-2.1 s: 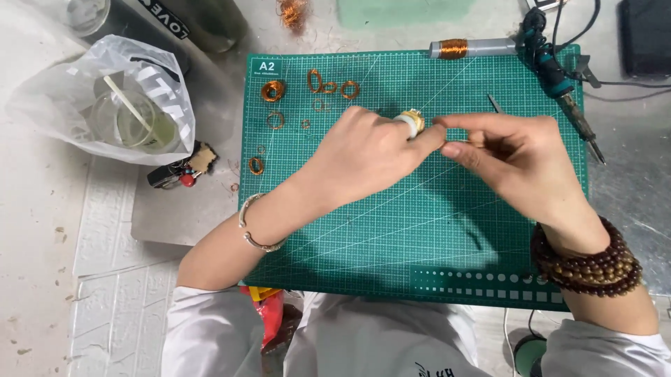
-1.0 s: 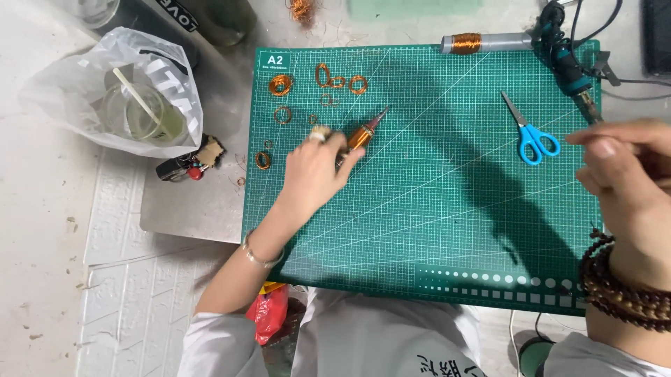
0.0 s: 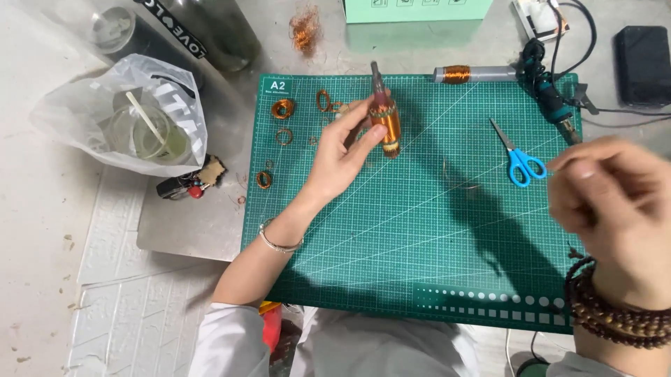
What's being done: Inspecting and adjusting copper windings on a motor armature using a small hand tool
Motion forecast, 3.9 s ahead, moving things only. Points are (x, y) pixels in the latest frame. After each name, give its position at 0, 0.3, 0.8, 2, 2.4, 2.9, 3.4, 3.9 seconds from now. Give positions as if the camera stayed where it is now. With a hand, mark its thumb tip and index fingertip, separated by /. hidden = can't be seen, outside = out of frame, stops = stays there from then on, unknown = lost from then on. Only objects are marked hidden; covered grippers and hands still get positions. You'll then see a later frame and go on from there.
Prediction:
copper-wound motor armature: (385, 120) (379, 116) (392, 126) (390, 137) (387, 137) (360, 118) (379, 129) (386, 135)
thin copper wire strand: hidden hidden (432, 149) (430, 176) (439, 169) (451, 159) (464, 148) hidden
left hand: (383, 127)/(389, 95) (379, 127)/(382, 93) (397, 144)/(394, 104) (394, 150)/(388, 122) (392, 147)/(389, 124) (367, 126)/(359, 106) (384, 139)/(377, 115) (392, 143)/(394, 125)
right hand: (576, 167)/(553, 169) (504, 196)/(484, 197) (445, 156)/(442, 149) (436, 176)/(432, 179) (465, 160)/(464, 159) (535, 102)/(527, 116) (486, 135)/(473, 151) (444, 162)/(434, 165)

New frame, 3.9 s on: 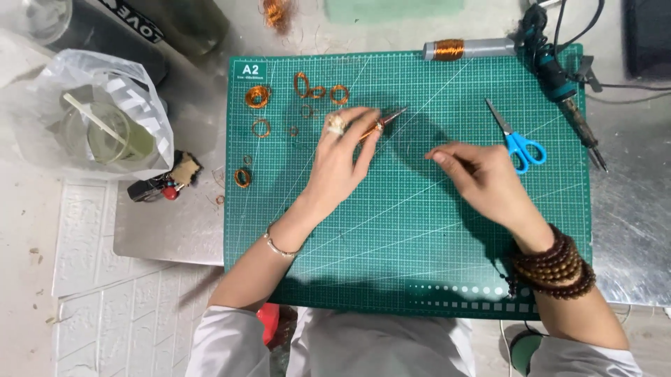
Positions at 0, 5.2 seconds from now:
left hand: (379, 137)/(380, 117) (372, 127)/(372, 129)

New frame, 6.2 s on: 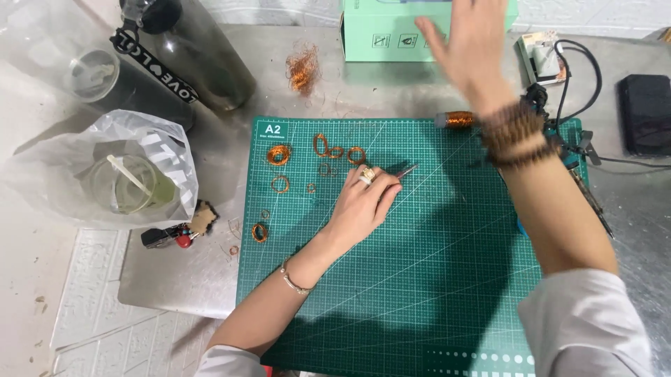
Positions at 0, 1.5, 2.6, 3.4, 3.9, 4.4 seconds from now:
copper-wound motor armature: (392, 177) (385, 191) (397, 195) (406, 185) (361, 155) (356, 160)
thin copper wire strand: hidden (469, 223) (469, 209) (455, 231) (446, 244) (421, 263)
left hand: (398, 188)/(397, 187) (376, 201)/(373, 194) (402, 207)/(393, 185) (408, 194)/(405, 174) (364, 165)/(365, 148) (354, 159)/(364, 150)

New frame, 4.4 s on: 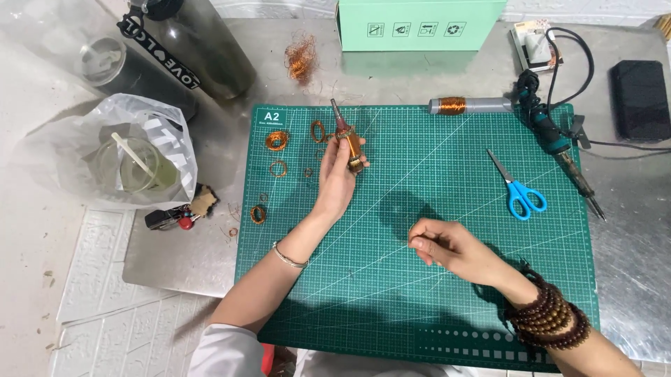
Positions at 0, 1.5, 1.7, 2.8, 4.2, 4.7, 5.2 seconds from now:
copper-wound motor armature: (348, 143) (352, 138) (359, 143) (362, 145) (360, 144) (359, 146) (349, 141)
thin copper wire strand: (409, 241) hidden hidden (385, 160) (374, 176) (373, 179) (374, 185)
left hand: (345, 142)/(356, 134) (367, 155)/(362, 135) (373, 160)/(369, 136) (377, 169)/(366, 134) (363, 156)/(361, 131) (362, 155)/(361, 131) (353, 150)/(353, 130)
right hand: (414, 242)/(407, 253) (584, 236)/(579, 255) (513, 158)/(503, 163) (393, 161)/(387, 159) (379, 183)/(377, 189) (379, 190)/(375, 196) (378, 190)/(374, 189)

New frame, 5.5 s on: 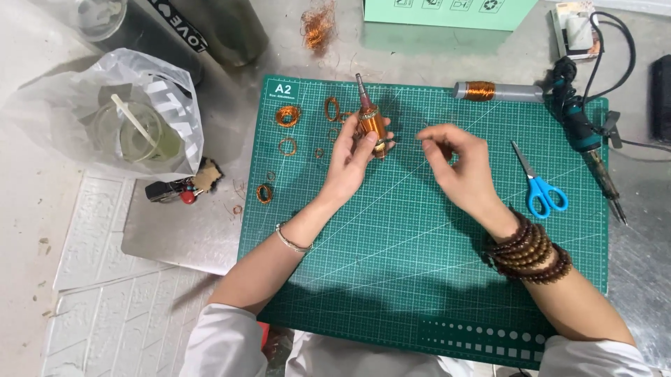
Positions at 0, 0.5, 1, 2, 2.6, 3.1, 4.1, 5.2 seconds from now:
copper-wound motor armature: (371, 124) (374, 128) (374, 130) (377, 130) (383, 133) (380, 131) (398, 142) (386, 133)
thin copper wire strand: hidden hidden hidden (393, 158) (393, 168) (388, 187) hidden hidden
left hand: (375, 135)/(376, 111) (377, 136)/(374, 110) (378, 138)/(377, 111) (381, 141)/(380, 114) (386, 147)/(384, 116) (382, 144)/(381, 113) (399, 155)/(402, 124) (384, 149)/(386, 116)
right hand: (425, 146)/(417, 138) (398, 190)/(387, 184) (406, 159)/(407, 134) (396, 167)/(395, 166) (398, 176)/(393, 191) (392, 186)/(394, 201) (422, 120)/(415, 93) (406, 157)/(394, 156)

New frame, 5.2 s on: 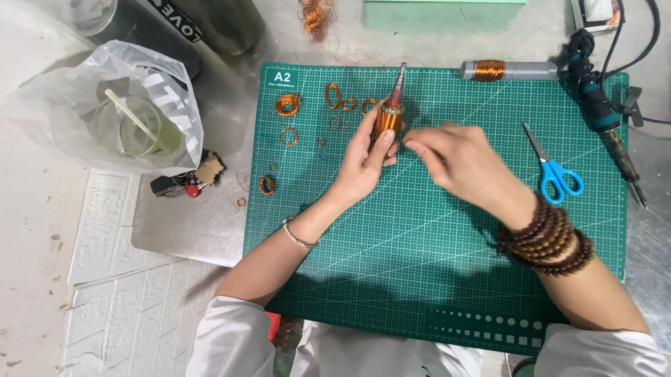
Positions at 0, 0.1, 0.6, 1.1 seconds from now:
copper-wound motor armature: (390, 118) (390, 118) (376, 118) (321, 94)
left hand: (389, 135)/(390, 100) (388, 134)/(388, 99) (381, 125)/(381, 97) (324, 93)/(331, 82)
right hand: (411, 143)/(399, 143) (405, 147)/(391, 145) (389, 172)/(394, 179) (447, 227)/(440, 213)

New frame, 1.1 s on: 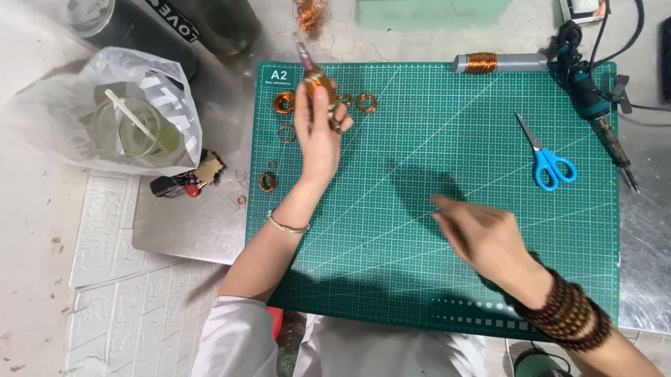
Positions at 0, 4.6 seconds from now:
copper-wound motor armature: (318, 89) (375, 161)
left hand: (321, 88)/(327, 77) (383, 160)/(371, 152)
right hand: (445, 215)/(438, 202) (631, 170)/(633, 165)

